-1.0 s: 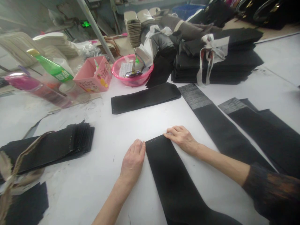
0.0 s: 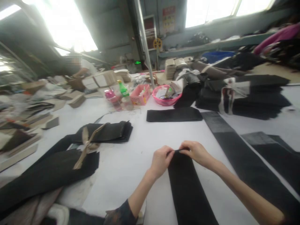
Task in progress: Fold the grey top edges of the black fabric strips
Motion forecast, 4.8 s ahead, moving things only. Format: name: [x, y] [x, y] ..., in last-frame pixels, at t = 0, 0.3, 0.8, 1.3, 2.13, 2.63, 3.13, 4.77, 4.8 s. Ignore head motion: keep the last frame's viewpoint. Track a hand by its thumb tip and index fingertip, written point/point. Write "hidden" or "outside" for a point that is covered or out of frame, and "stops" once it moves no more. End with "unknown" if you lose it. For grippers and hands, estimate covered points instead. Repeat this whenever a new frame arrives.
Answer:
black fabric strip: [188, 195] [181, 187] [161, 190] [192, 205] [195, 195] [194, 202] [202, 213] [179, 156] [181, 152]
left hand: [173, 152]/[175, 154] [172, 158]/[174, 159] [143, 161]/[146, 164] [164, 164]/[168, 165] [169, 162]/[170, 165] [156, 163]/[154, 171] [161, 165]/[162, 173] [144, 131]/[144, 130] [144, 130]/[144, 129]
right hand: [180, 150]/[180, 152] [178, 156]/[179, 161] [209, 145]/[204, 141] [175, 159]/[171, 159] [177, 159]/[178, 165] [195, 148]/[190, 148] [173, 154]/[173, 158] [213, 165]/[215, 168] [213, 165]/[215, 168]

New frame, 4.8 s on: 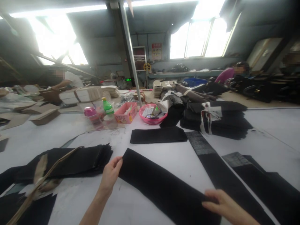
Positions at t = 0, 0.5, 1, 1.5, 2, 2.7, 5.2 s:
black fabric strip: [166, 189] [156, 133] [157, 135] [160, 138] stops
black fabric strip with grey edge: [227, 184] [227, 184] [227, 184] [227, 184] [253, 212] [269, 214] outside
left hand: [124, 158]/[126, 156] [131, 133]/[128, 132] [138, 136]/[133, 132] [176, 182]/[181, 177] [184, 202]/[190, 198] [226, 212]/[225, 199] outside
right hand: [203, 206]/[205, 209] [176, 121]/[176, 122] [223, 198]/[225, 186] [241, 216]/[236, 208] outside outside outside

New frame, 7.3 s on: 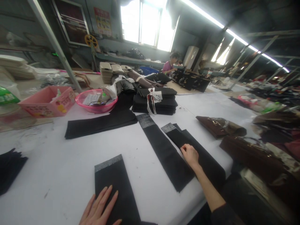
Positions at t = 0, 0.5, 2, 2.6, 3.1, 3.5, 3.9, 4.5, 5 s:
black fabric strip with grey edge: [117, 197] [117, 197] [111, 162] stops
black fabric strip with grey edge: [197, 155] [195, 152] [226, 154] [164, 184] outside outside outside outside [110, 217]
left hand: [115, 213]/[119, 193] [118, 216]/[120, 193] [179, 148]/[176, 138] [153, 163]/[159, 161] [97, 170]/[103, 158] [101, 198]/[105, 184] [99, 201]/[102, 184] [101, 199]/[104, 180] [96, 184]/[98, 191]
right hand: [183, 148]/[182, 150] [187, 145]/[187, 144] [227, 153]/[232, 148] [165, 183]/[163, 167] [141, 223]/[132, 218] [130, 188]/[129, 184] [118, 170]/[116, 174] [118, 172]/[121, 175] [119, 168]/[124, 173]

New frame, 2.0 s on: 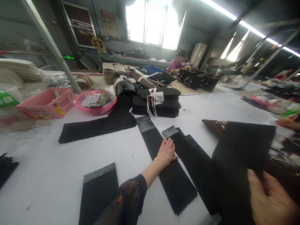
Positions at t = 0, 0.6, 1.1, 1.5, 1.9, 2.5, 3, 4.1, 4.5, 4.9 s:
black fabric strip with grey edge: [239, 175] [155, 215] outside outside outside outside outside outside [94, 224] [95, 223]
left hand: [180, 158]/[176, 145] [140, 186]/[149, 182] [56, 203]/[74, 180] outside/[84, 205] outside/[81, 206] outside/[83, 201] [76, 203]/[79, 210] [80, 190]/[79, 203] [80, 189]/[79, 203] [83, 188]/[81, 201]
right hand: [240, 174]/[247, 166] [155, 214]/[155, 190] outside [113, 213]/[116, 204] [102, 187]/[101, 190] [101, 190]/[105, 193] [107, 182]/[112, 188] [110, 171]/[114, 175] [110, 170]/[114, 174] [112, 170]/[115, 172]

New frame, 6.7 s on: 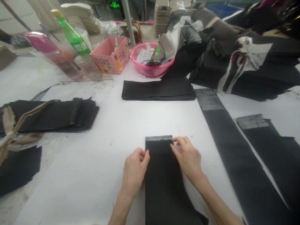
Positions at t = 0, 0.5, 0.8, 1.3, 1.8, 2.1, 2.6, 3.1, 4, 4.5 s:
black fabric strip with grey edge: [158, 138] [158, 138] [158, 138] [158, 138] [159, 138] [156, 137] [158, 138] [158, 139] outside outside
black fabric strip with grey edge: [167, 190] [167, 192] [168, 194] [167, 197] [167, 198] [167, 199] [167, 201] [167, 201] [167, 196] [168, 199]
left hand: [149, 151]/[147, 161] [148, 152]/[146, 160] [147, 152]/[145, 160] [146, 153]/[144, 153] [151, 156]/[157, 146] [149, 155]/[156, 146] [150, 144]/[155, 135] [153, 146]/[156, 141] [154, 147]/[158, 141] [155, 148]/[161, 140]
right hand: [174, 144]/[174, 143] [174, 145]/[173, 146] [174, 144]/[174, 147] [174, 144]/[173, 145] [171, 140]/[173, 138] [162, 141]/[162, 137] [162, 140]/[163, 139] [163, 140]/[160, 139] [164, 142]/[160, 141] [168, 141]/[164, 141]

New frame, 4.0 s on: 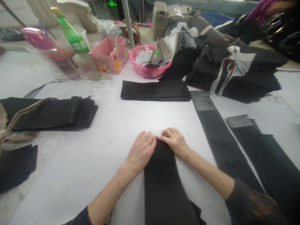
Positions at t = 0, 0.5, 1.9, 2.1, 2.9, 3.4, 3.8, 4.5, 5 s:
black fabric strip with grey edge: [196, 211] [197, 215] [198, 213] [197, 213] [196, 209] [196, 209] [196, 208] [196, 204] [197, 208]
left hand: [153, 144]/[157, 138] [153, 145]/[159, 137] [156, 144]/[164, 137] [156, 144]/[164, 137] [147, 142]/[150, 140] [145, 142]/[149, 137] [144, 143]/[149, 139] stops
right hand: [162, 139]/[158, 138] [166, 139]/[162, 138] [173, 139]/[167, 137] [174, 139]/[168, 138] [161, 140]/[152, 137] [161, 140]/[152, 136] [159, 141]/[151, 136] [160, 140]/[153, 136] [169, 140]/[163, 136]

